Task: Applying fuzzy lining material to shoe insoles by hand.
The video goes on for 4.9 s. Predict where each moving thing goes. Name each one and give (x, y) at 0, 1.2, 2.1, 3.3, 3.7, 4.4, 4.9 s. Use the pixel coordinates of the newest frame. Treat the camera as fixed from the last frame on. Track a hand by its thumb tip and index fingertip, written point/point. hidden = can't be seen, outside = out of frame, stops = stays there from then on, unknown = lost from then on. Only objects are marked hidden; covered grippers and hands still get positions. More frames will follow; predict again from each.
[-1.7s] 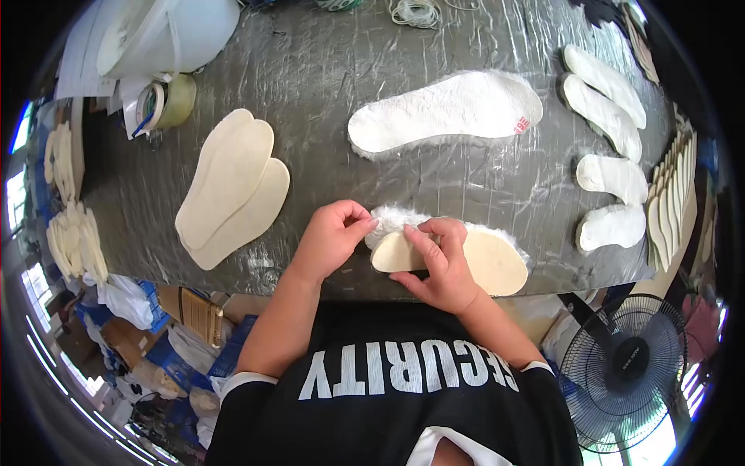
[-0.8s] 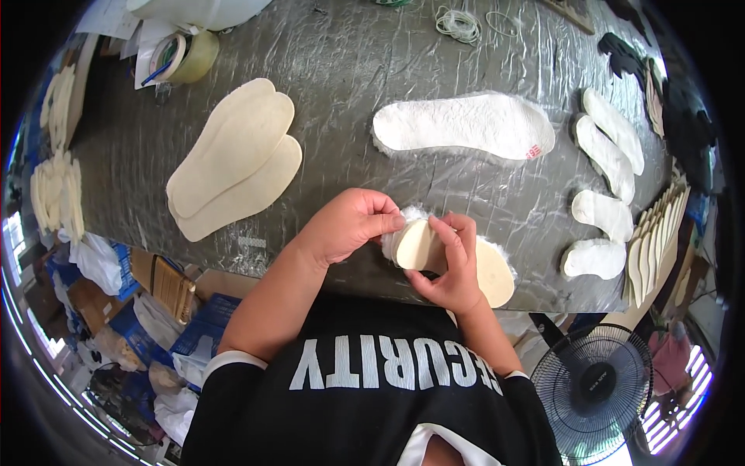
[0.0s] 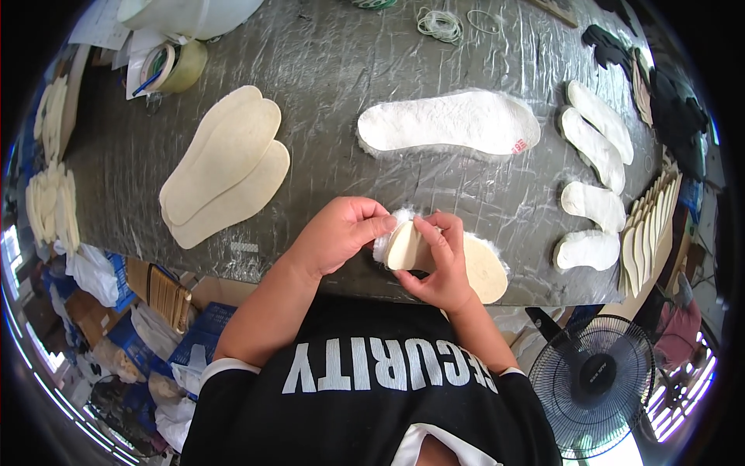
beige insole with white fuzzy lining attached: (442, 256) (435, 264) (429, 272) (390, 286) (388, 288) (395, 288) (432, 288)
left hand: (393, 222)/(395, 231) (385, 268)/(397, 243) (377, 251)/(379, 239) (345, 251)/(347, 237) (353, 286)/(366, 253) (354, 274)/(363, 250) (393, 284)/(416, 250)
right hand: (400, 270)/(415, 219) (401, 264)/(413, 241) (388, 298)/(388, 245) (382, 316)/(377, 272) (371, 289)/(375, 276) (370, 272)/(383, 275) (390, 250)/(381, 248)

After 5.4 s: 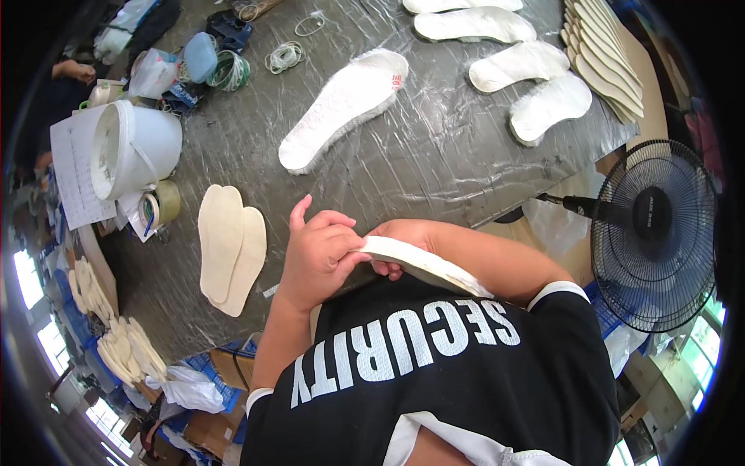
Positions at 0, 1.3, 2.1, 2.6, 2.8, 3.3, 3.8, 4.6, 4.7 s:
beige insole with white fuzzy lining attached: (417, 261) (393, 248) (403, 252) (401, 253) (400, 255) (405, 258) (403, 252) (398, 248) (396, 248)
left hand: (368, 259)/(358, 248) (349, 263)/(344, 255) (355, 272)/(349, 268) (324, 264)/(337, 267) (329, 269)/(337, 270) (347, 285)/(348, 287) (341, 283)/(344, 279) (349, 282)/(341, 271) (340, 271)/(340, 275)
right hand: (362, 255)/(358, 261) (400, 240)/(401, 231) (368, 265)/(370, 257) (367, 266)/(360, 255) (368, 272)/(363, 260) (372, 285)/(369, 279) (364, 283)/(364, 276) (353, 259)/(356, 255) (351, 258)/(355, 253)

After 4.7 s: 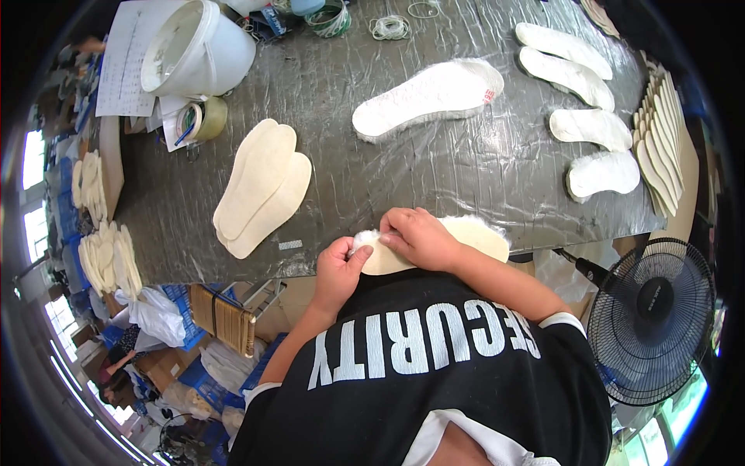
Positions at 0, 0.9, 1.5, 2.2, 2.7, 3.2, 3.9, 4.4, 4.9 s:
beige insole with white fuzzy lining attached: (431, 246) (421, 220) (419, 215) (420, 221) (421, 223) (432, 219) (433, 217) (440, 216) (439, 222)
left hand: (369, 248)/(365, 253) (395, 244)/(389, 195) (388, 239)/(380, 190) (378, 241)/(360, 211) (368, 245)/(361, 232) (371, 233)/(377, 223) (381, 231)/(383, 218) (395, 226)/(397, 217) (398, 231)/(402, 215)
right hand: (385, 240)/(390, 236) (397, 253)/(407, 193) (428, 260)/(448, 196) (454, 258)/(460, 210) (467, 230)/(457, 211) (434, 232)/(436, 207) (421, 222)/(424, 219) (415, 233)/(420, 222) (460, 231)/(466, 212)

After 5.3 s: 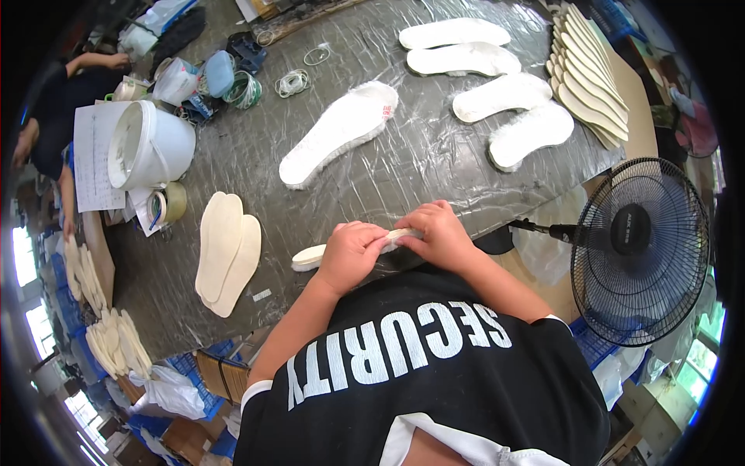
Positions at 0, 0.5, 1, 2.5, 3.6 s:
beige insole with white fuzzy lining attached: (372, 242) (377, 242) (373, 229) (375, 232) (369, 208)
left hand: (381, 242)/(386, 237) (383, 237)/(382, 236) (374, 233)/(373, 232) (316, 234)/(320, 233) (310, 234)/(301, 205)
right hand: (400, 244)/(400, 229) (408, 237)/(406, 221) (415, 212)/(412, 207) (427, 199)/(423, 200) (441, 180)/(433, 181)

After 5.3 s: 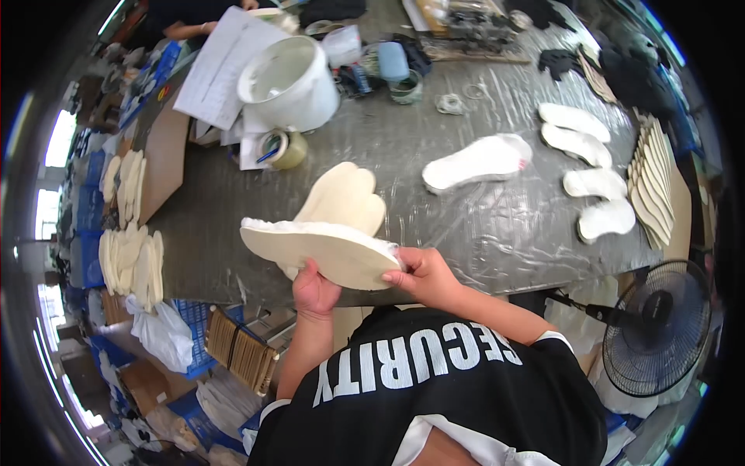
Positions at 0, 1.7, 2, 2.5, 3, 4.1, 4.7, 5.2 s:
beige insole with white fuzzy lining attached: (322, 250) (148, 265) (148, 265) (148, 265) (148, 265) (148, 265) hidden hidden
plain beige insole: (338, 204) (338, 204) (338, 204) (336, 216) (346, 248) (395, 252) (378, 250) (436, 243)
white fuzzy lining with red stamp: (478, 162) (478, 162) (478, 162) (478, 162) (478, 162) (478, 162) (447, 236) (458, 251)
left hand: (306, 263)/(312, 233) (238, 242)/(243, 243) (325, 237)/(313, 218) (320, 244)/(311, 208) (328, 238)/(327, 233) (392, 288)/(386, 254) (358, 265)/(354, 250) (410, 287)/(397, 255)
right hand: (381, 287)/(376, 270) (455, 314)/(463, 318) (482, 318)/(481, 321) (511, 283)/(512, 285) (385, 244)/(375, 228) (429, 238)/(428, 201) (423, 271)/(423, 267) (498, 255)/(499, 236)

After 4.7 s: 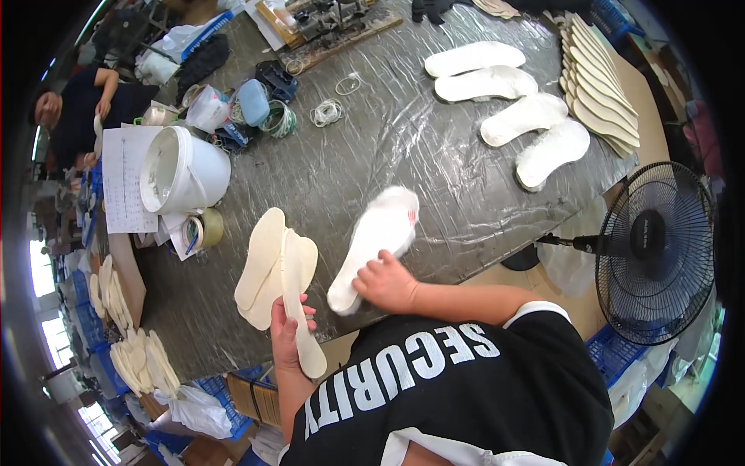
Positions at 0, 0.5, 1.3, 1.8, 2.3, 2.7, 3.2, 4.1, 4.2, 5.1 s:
plain beige insole: (294, 303) (346, 276) (362, 274) (361, 273) (360, 272) (359, 271) (362, 271) (371, 272) (374, 272) (394, 281)
white fuzzy lining with red stamp: (374, 248) (388, 261) (396, 262) (397, 262) (397, 262) (396, 263) (395, 264) (391, 267) (393, 265) (375, 251)
left hand: (290, 318)/(292, 299) (353, 314)/(331, 287) (363, 313)/(349, 281) (364, 309)/(348, 277) unknown
right hand: (365, 290)/(364, 286) (435, 245)/(426, 227) (421, 251)/(407, 235) stops

